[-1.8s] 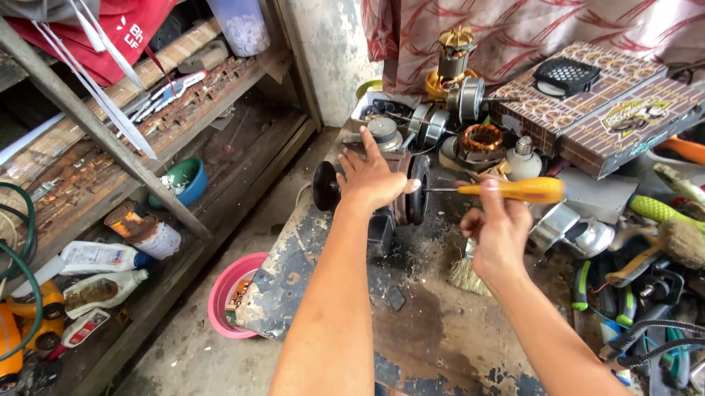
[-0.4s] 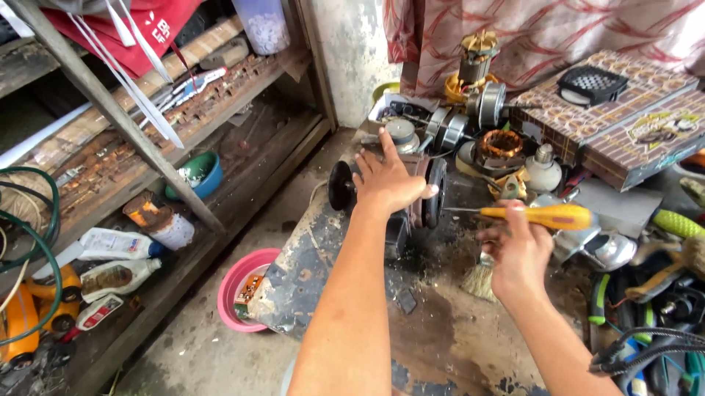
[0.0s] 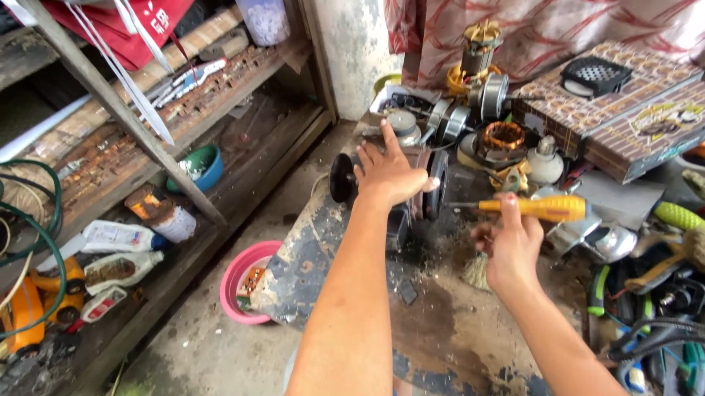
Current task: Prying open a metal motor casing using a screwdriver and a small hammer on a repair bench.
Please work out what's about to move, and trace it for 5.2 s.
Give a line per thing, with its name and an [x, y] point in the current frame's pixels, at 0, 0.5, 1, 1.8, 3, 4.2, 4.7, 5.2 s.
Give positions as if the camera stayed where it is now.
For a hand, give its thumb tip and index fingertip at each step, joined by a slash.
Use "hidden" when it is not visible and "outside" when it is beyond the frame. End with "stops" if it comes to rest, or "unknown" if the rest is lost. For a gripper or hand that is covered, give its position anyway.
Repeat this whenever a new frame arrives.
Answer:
yellow-handled screwdriver: [527, 207] [528, 205] [528, 205] [542, 201] [544, 210] [538, 206] [528, 209] [517, 207]
right hand: [510, 197]/[497, 199] [513, 192]/[500, 197] [508, 195]/[496, 200] [526, 185]/[513, 189] [529, 197]/[515, 200] [521, 192]/[509, 194] [505, 198]/[495, 203] [496, 199]/[486, 198]

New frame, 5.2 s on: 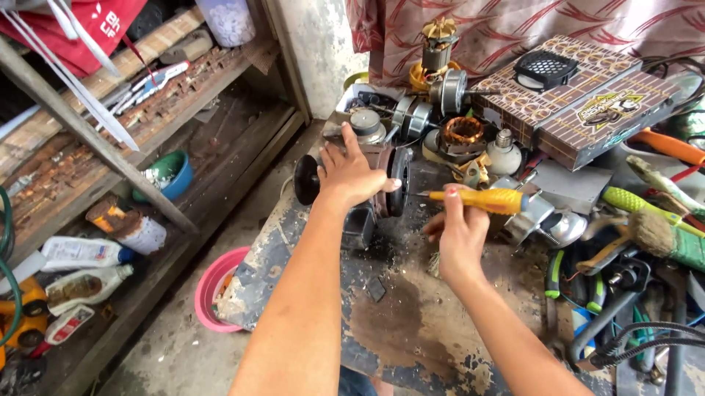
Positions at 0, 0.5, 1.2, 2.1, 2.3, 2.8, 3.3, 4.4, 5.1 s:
yellow-handled screwdriver: [476, 199] [474, 200] [475, 198] [474, 201] [481, 200] [470, 205] [493, 203] [484, 188] [483, 190]
left hand: [399, 188]/[340, 129] [398, 188]/[340, 130] [399, 188]/[341, 130] [398, 190]/[341, 130] [399, 192]/[341, 131] [403, 196]/[342, 142] [384, 235]/[345, 180] [372, 241]/[347, 181] [372, 238]/[347, 179]
right hand: [455, 192]/[447, 191] [453, 193]/[447, 192] [454, 193]/[447, 190] [456, 194]/[447, 192] [458, 192]/[452, 194] [451, 197]/[445, 193] [476, 192]/[463, 189] [464, 182]/[455, 181] [463, 184]/[452, 185]

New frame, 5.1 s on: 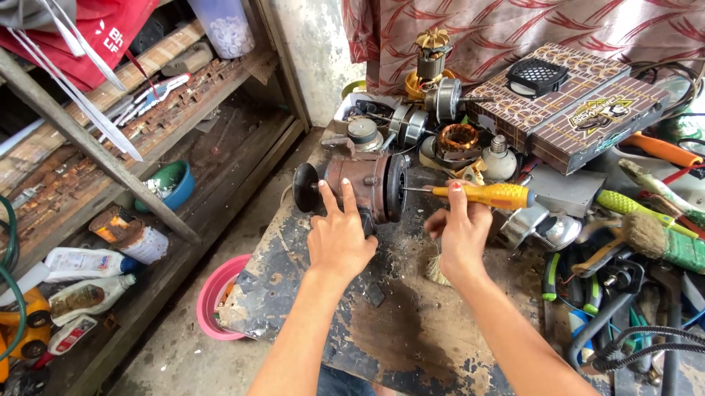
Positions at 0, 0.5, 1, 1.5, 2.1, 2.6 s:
yellow-handled screwdriver: [477, 194] [477, 193] [478, 190] [477, 189] [493, 190] [495, 171]
left hand: [369, 242]/[344, 185] [370, 242]/[344, 184] [370, 243]/[345, 186] [371, 243]/[343, 185] [369, 241]/[342, 184] [390, 205]/[361, 154]
right hand: [457, 189]/[447, 190] [460, 189]/[451, 190] [461, 184]/[451, 184] [461, 183]/[452, 183] [476, 180]/[466, 179] [470, 156]/[468, 157]

